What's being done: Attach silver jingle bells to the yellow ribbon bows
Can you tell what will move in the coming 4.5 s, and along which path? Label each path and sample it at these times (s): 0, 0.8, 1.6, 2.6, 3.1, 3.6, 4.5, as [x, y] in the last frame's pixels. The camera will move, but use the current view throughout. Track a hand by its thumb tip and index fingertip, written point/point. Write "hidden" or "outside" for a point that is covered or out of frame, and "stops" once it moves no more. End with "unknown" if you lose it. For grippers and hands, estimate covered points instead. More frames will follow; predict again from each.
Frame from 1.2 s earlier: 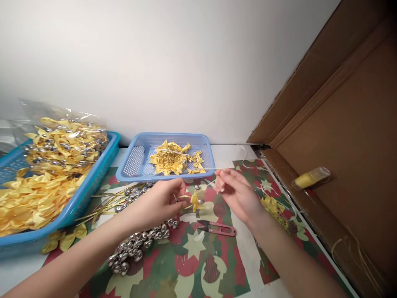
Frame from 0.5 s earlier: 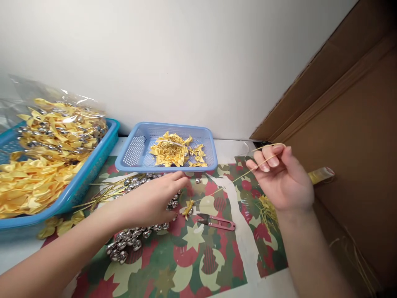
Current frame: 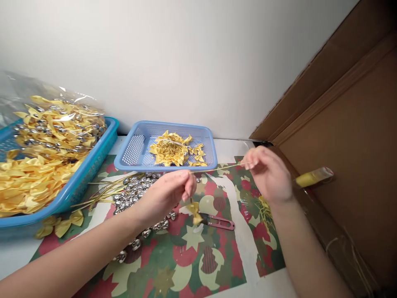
yellow ribbon bow with gold string and bell: [195, 213] [179, 183] hidden [192, 206] [202, 210] [194, 219] [197, 225]
left hand: [192, 174]/[188, 199] [180, 159]/[189, 161] [211, 209]/[212, 221] [199, 188]/[199, 207] [204, 215]/[212, 212] [198, 207]/[200, 210] [201, 197]/[198, 205]
right hand: [258, 150]/[257, 167] [221, 185]/[223, 198] [242, 159]/[231, 167] [202, 187]/[194, 189] [239, 203]/[248, 210] [240, 190]/[249, 192] [227, 189]/[231, 193]

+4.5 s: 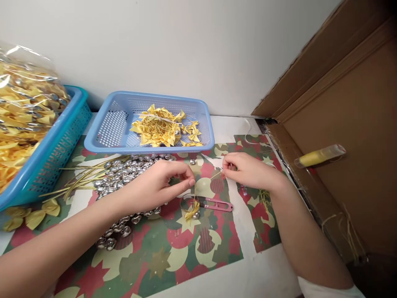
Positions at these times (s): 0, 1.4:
yellow ribbon bow with gold string and bell: [192, 210] [197, 204]
left hand: [194, 181]/[191, 190] [190, 205]/[199, 209]
right hand: [225, 171]/[229, 175] [219, 178]/[220, 183]

